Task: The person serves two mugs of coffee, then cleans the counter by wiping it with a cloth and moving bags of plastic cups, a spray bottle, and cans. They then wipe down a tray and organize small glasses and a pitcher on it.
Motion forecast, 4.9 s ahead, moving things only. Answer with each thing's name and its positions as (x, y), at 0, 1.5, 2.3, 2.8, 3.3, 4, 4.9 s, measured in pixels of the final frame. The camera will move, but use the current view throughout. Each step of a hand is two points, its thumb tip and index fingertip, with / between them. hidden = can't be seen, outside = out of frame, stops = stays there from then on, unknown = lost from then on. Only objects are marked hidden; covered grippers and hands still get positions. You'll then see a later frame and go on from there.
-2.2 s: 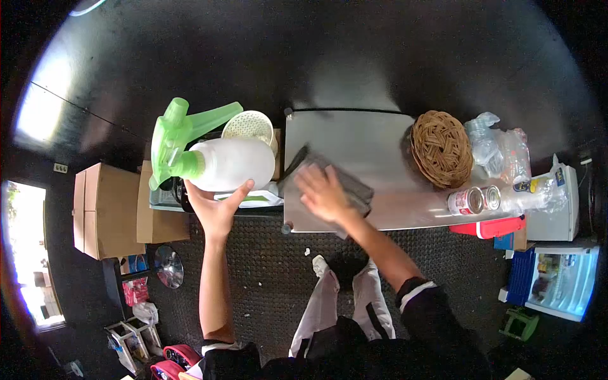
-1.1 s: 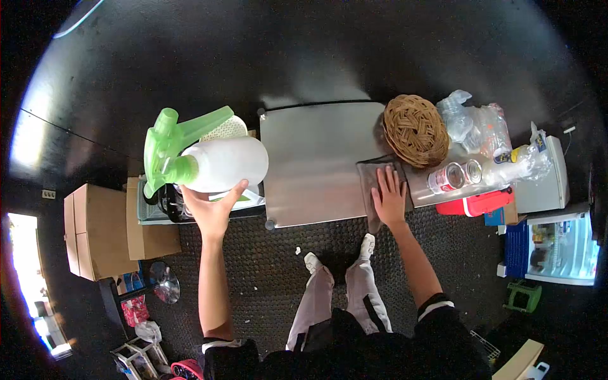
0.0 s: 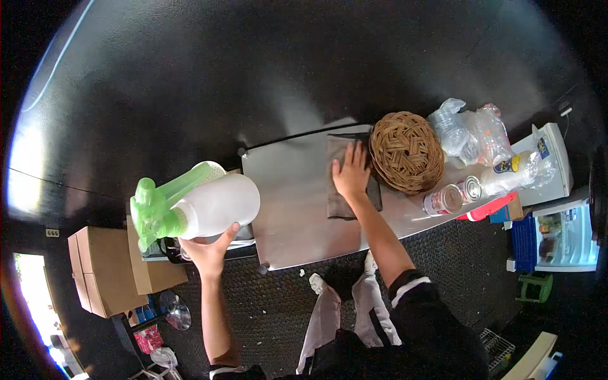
white spray bottle with green trigger: (204, 206) (358, 132) stops
gray cleaning cloth: (351, 180) (431, 246) (392, 217) stops
red and white can: (444, 200) (444, 200) (444, 200) (445, 198) (357, 197) (334, 180) (335, 184)
red and white can: (468, 190) (468, 190) (468, 190) (467, 192) (413, 178) (363, 174) (366, 176)
left hand: (234, 222)/(195, 202) (376, 146)/(339, 122) (431, 202)/(430, 179) (457, 209)/(449, 179) (384, 204)/(355, 177) (352, 186)/(322, 165) (242, 267)/(214, 262)
right hand: (333, 160)/(349, 143) (444, 247)/(445, 238) (454, 211)/(461, 198) (468, 197)/(476, 173) (418, 192)/(421, 154) (362, 186)/(363, 154) (295, 251)/(301, 243)

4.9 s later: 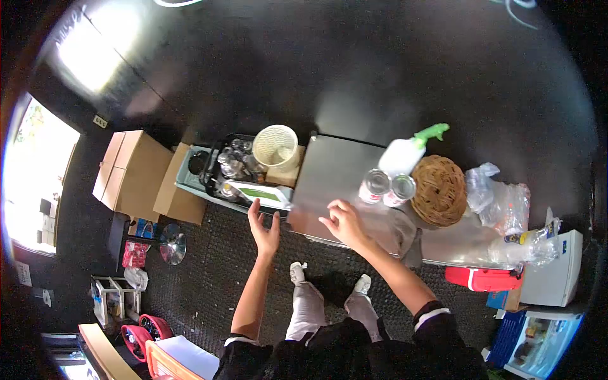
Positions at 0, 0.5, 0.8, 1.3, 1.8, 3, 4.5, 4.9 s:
gray cleaning cloth: (406, 237) (406, 237) (406, 237) (406, 237) (406, 237) (406, 237) (402, 230) (316, 217)
white and green matcha pouch: (260, 194) (258, 195) (247, 189) (314, 144) (352, 134) (358, 135) stops
cream plastic basket: (276, 148) (276, 148) (276, 148) (276, 148) (276, 148) (268, 148) (338, 169) (338, 169)
left hand: (277, 211)/(257, 197) (220, 194)/(209, 185) (219, 184)/(215, 173) (272, 126)/(270, 124) (325, 113)/(322, 113) (254, 158)/(255, 150) (287, 215)/(284, 202) (265, 230)/(259, 218)
right hand: (324, 216)/(331, 213) (274, 192)/(272, 188) (265, 181)/(261, 173) (344, 119)/(342, 115) (386, 120)/(385, 121) (294, 169)/(299, 153) (394, 240)/(400, 223) (308, 223)/(309, 204)

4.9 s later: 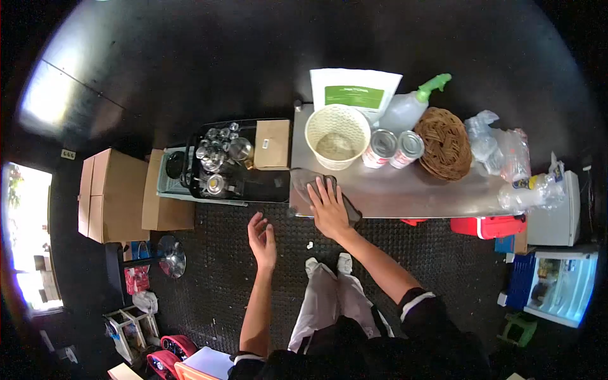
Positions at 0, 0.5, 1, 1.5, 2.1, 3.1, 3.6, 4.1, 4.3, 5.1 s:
gray cleaning cloth: (321, 195) (324, 208) (318, 201) (470, 205) (483, 202) (324, 203) (349, 204) (395, 259) (352, 264) (192, 211)
left hand: (269, 222)/(259, 211) (273, 214)/(267, 203) (300, 215)/(294, 203) (411, 213)/(413, 201) (427, 216)/(428, 206) (299, 241)/(294, 228) (297, 244)/(294, 230) (343, 271)/(335, 250) (356, 289)/(334, 246) (197, 211)/(183, 195)
right hand: (314, 203)/(311, 182) (338, 220)/(325, 203) (321, 220)/(321, 201) (462, 209)/(468, 195) (479, 197)/(488, 187) (321, 213)/(321, 193) (355, 217)/(345, 203) (397, 256)/(399, 243) (353, 274)/(360, 260) (230, 168)/(231, 135)

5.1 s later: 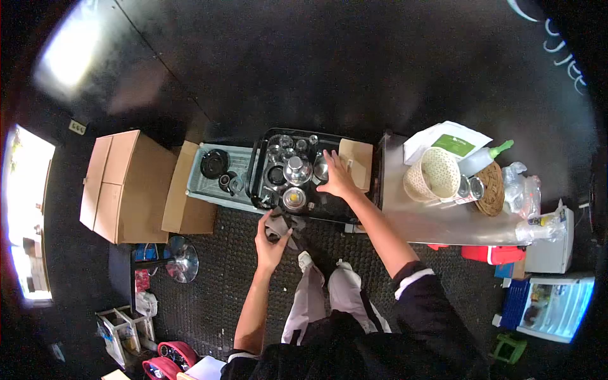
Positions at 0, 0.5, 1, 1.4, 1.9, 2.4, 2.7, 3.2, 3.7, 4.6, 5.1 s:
gray cleaning cloth: (280, 228) (267, 207) (271, 202) (268, 202) (263, 204) (258, 197) (255, 198) (254, 200) stops
metal cup with wooden handle: (322, 170) (321, 179) (346, 200) (347, 198) stops
glass pitcher with steel lid: (297, 171) (297, 171) (297, 171) (297, 171) (297, 171) (297, 171) (297, 171) (297, 171) (297, 171) (296, 172) (321, 176)
small gooseneck kettle with yellow knob: (295, 199) (295, 199) (295, 199) (295, 199) (295, 199) (295, 199) (295, 199) (295, 199) (294, 198) (313, 196) (313, 196)
left hand: (290, 229)/(273, 209) (277, 207)/(259, 191) (279, 202)/(262, 187) (277, 202)/(260, 187) (271, 203)/(254, 188) (266, 196)/(248, 183) (263, 197)/(245, 183) (262, 199)/(245, 186) stops
right hand: (319, 185)/(327, 150) (323, 194)/(329, 167) (356, 212)/(345, 188) (331, 203)/(328, 184) (320, 195)/(321, 197) (315, 154)/(315, 143) (310, 155)/(310, 142) (316, 158)/(314, 145) (309, 205)/(315, 200) (296, 179)/(297, 146) (320, 179)/(318, 161)

